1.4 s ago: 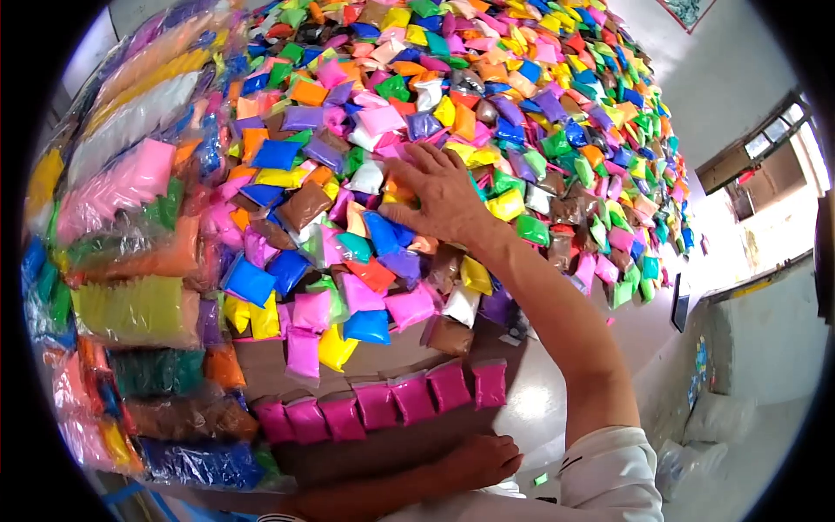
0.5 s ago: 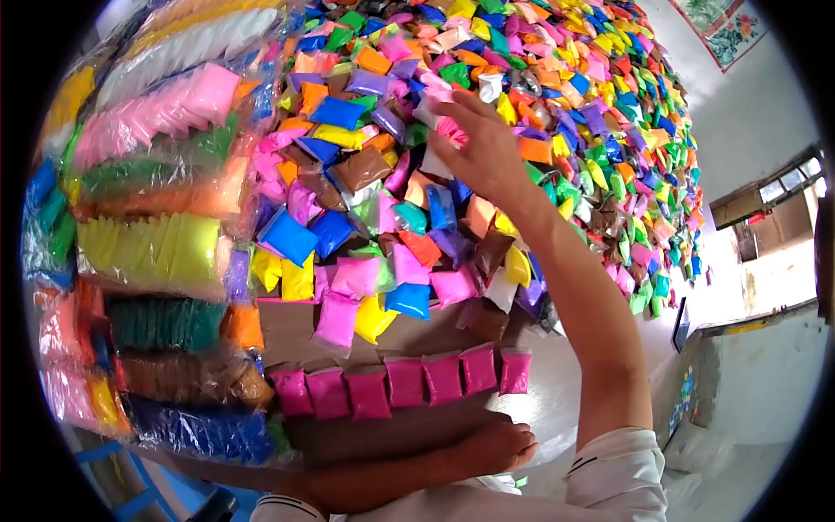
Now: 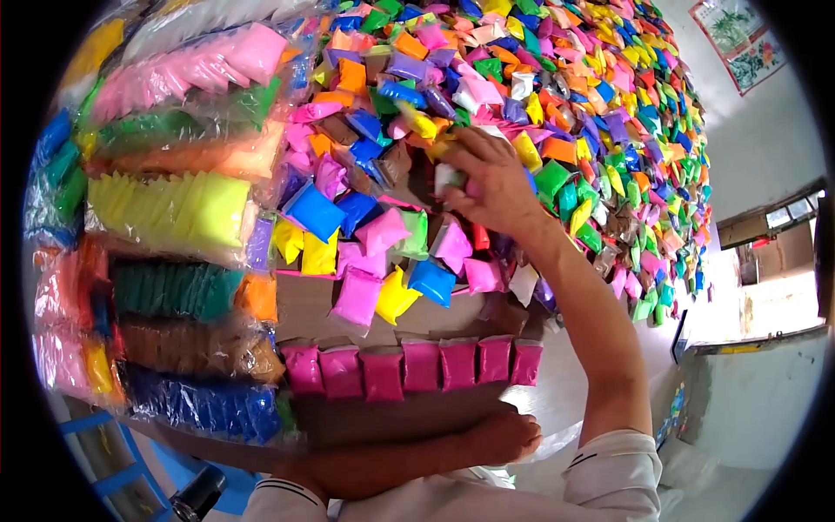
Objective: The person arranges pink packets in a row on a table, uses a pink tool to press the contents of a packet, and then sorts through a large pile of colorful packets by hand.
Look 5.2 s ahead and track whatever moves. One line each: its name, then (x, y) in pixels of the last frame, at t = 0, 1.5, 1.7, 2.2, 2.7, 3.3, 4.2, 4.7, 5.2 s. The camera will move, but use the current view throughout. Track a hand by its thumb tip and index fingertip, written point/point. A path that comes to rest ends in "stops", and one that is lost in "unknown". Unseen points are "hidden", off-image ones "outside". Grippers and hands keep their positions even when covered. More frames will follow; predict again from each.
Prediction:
bright pink packet: hidden hidden hidden hidden hidden hidden hidden (430, 79) (581, 253)
right hand: (455, 190)/(447, 157) (389, 157)/(381, 127) (460, 169)/(452, 139) (460, 94)/(472, 67) (378, 114)/(378, 82) (556, 146)/(555, 137) (382, 102)/(400, 98) (420, 91)/(443, 77) (573, 253)/(569, 242)

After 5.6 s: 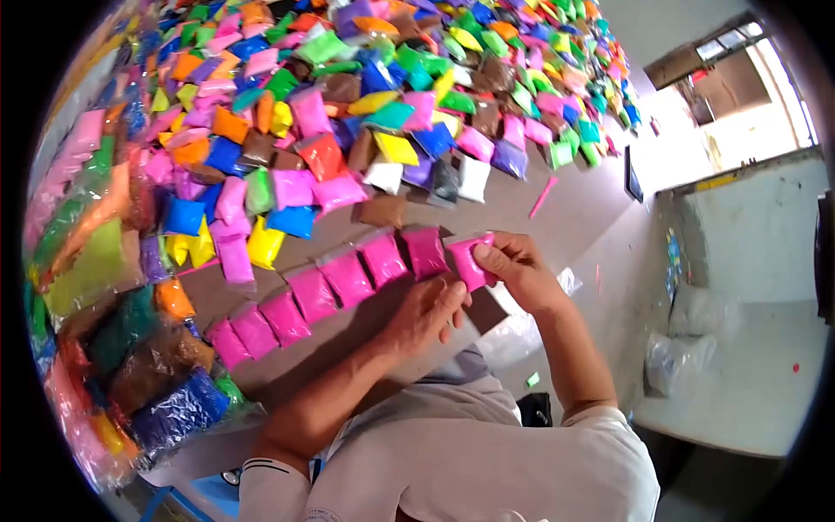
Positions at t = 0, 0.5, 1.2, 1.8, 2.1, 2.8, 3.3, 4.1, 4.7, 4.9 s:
bright pink packet: (472, 261) (466, 275) (484, 300) (475, 241) (458, 232) (459, 241) stops
bright pink packet: hidden hidden hidden hidden hidden hidden hidden outside (378, 52) (463, 208)
left hand: (461, 285)/(465, 305) (476, 304)/(465, 316) (485, 326)/(479, 319) (477, 317)/(459, 326) (473, 326)/(458, 330) (476, 322)/(458, 329) (476, 324)/(463, 329) (482, 342)/(472, 340) (472, 314)/(463, 326) (457, 285)/(461, 316)
right hand: (478, 249)/(469, 262) (480, 287)/(464, 278) (488, 303)/(477, 303) (475, 241)/(475, 239) (456, 231)/(459, 234) (459, 244)/(479, 236) (437, 215)/(447, 210) outside (388, 34)/(377, 41) (467, 199)/(458, 190)

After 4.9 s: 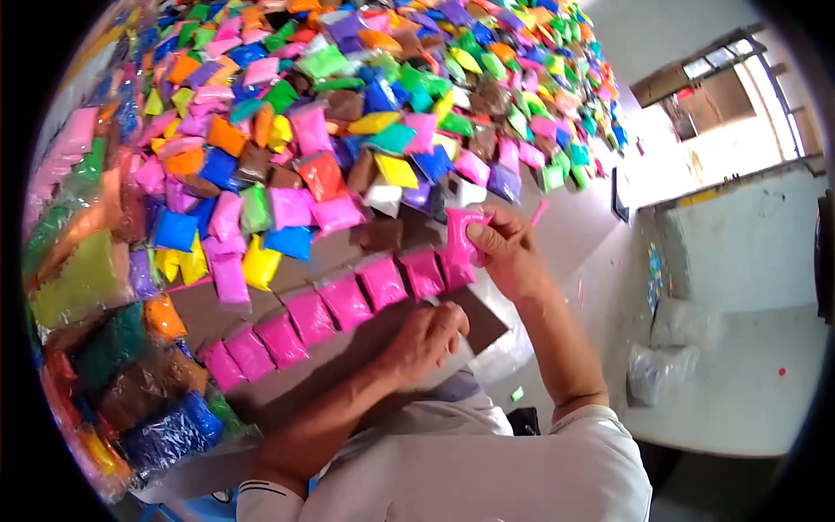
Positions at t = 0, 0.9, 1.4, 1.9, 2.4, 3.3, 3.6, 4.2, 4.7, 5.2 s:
bright pink packet: (466, 235) (475, 314) (474, 320) (482, 330) (474, 325) (477, 320) (478, 320) (485, 335) (487, 263) (478, 264)
left hand: (456, 309)/(459, 338) (476, 335)/(465, 340) (478, 329)/(465, 342) (483, 348)/(479, 341) (481, 342)/(468, 349) (485, 340)/(463, 351) (484, 344)/(462, 348) (488, 351)/(467, 351) (480, 341)/(451, 350) (480, 342)/(452, 350)
right hand: (470, 227)/(460, 216) (483, 315)/(467, 312) (493, 333)/(466, 309) (486, 345)/(477, 336) (486, 330)/(479, 323) (486, 320)/(474, 321) (487, 326)/(479, 323) (487, 343)/(483, 335) (493, 259)/(495, 259) (460, 273)/(473, 253)

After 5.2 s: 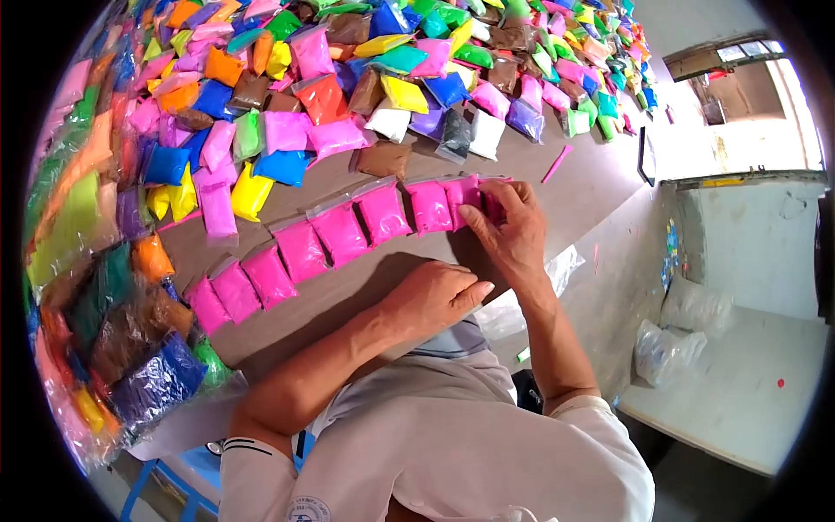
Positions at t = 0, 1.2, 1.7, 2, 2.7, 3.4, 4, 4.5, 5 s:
left hand: (489, 288)/(457, 296) (487, 291)/(491, 274) (484, 291)/(487, 276) (485, 288)/(489, 273) (493, 293)/(502, 276) (479, 295)/(460, 302) (487, 292)/(468, 300) (485, 291)/(464, 300) (479, 287)/(469, 285)
right hand: (471, 208)/(487, 187) (353, 245)/(353, 216) (305, 259)/(280, 237) (262, 292)/(231, 267) (242, 304)/(220, 290) (167, 102)/(159, 74) outside outside (186, 48)/(182, 28)

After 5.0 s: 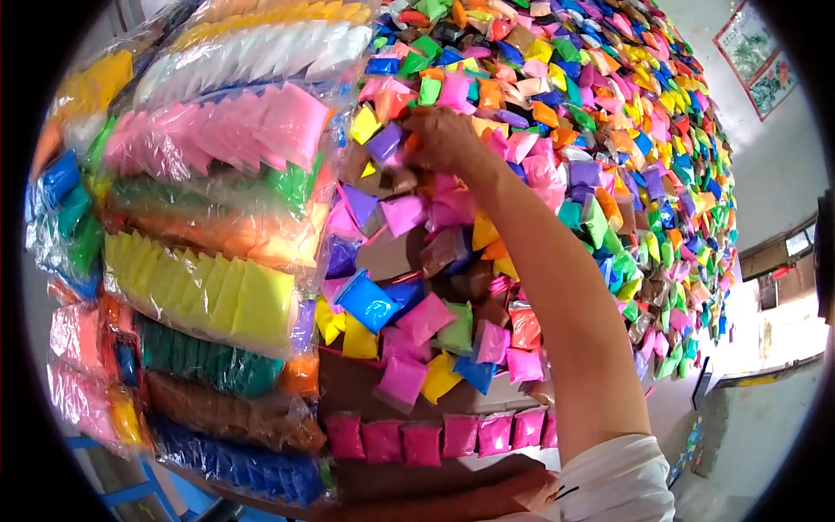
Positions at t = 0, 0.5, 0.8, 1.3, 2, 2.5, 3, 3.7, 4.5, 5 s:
bright pink packet: hidden hidden hidden hidden hidden hidden hidden (652, 167) (642, 427) (582, 483)
bright pink packet: hidden hidden hidden hidden hidden hidden hidden (641, 178) (637, 421) (646, 439)
left hand: (561, 485)/(552, 481) (561, 493)/(551, 490) (555, 485)/(546, 483) (564, 493)/(552, 491) (556, 483)/(543, 483) (563, 488)/(550, 488) (569, 467)/(553, 471) (570, 485)/(554, 488) (572, 487)/(552, 489) (576, 494)/(562, 486)
right hand: (403, 158)/(403, 127) (456, 98)/(465, 88) (410, 130)/(437, 75) (508, 74)/(513, 78) (392, 111)/(396, 89) (557, 91)/(562, 76) (579, 76)/(605, 69) (663, 167)/(649, 161) (636, 430)/(639, 421) (578, 493)/(571, 482)

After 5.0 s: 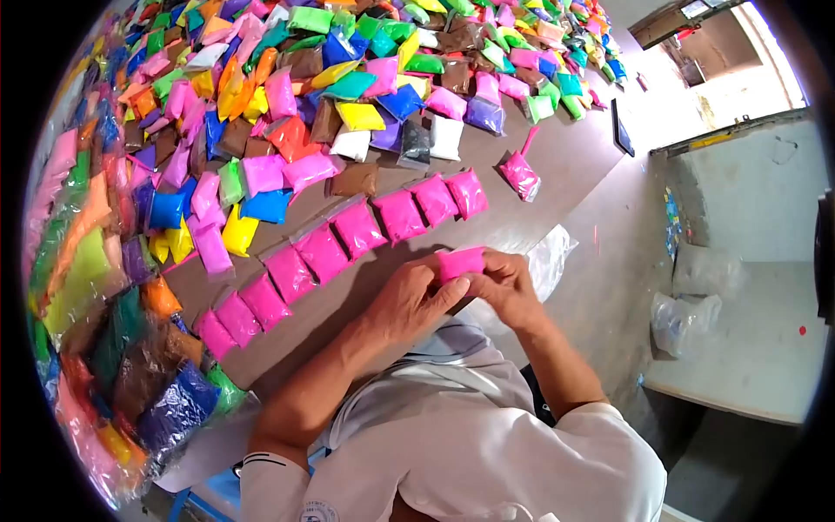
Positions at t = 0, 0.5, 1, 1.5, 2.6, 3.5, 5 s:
bright pink packet: (459, 265) (454, 267) (465, 272) (507, 191) (498, 181) stops
bright pink packet: (519, 176) (519, 176) (519, 176) (519, 176) (547, 175) (472, 272) (559, 171)
left hand: (461, 283)/(455, 283) (458, 266)/(454, 283) (471, 281)/(458, 294) (467, 288)/(432, 295) (466, 286)/(441, 294) (469, 290)/(458, 291) (463, 290)/(435, 295)
right hand: (463, 281)/(450, 270) (466, 253)/(445, 267) (469, 271)/(453, 268) (509, 194)/(514, 203) (545, 178)/(552, 156) (468, 269)/(461, 267) (568, 173)/(565, 179)

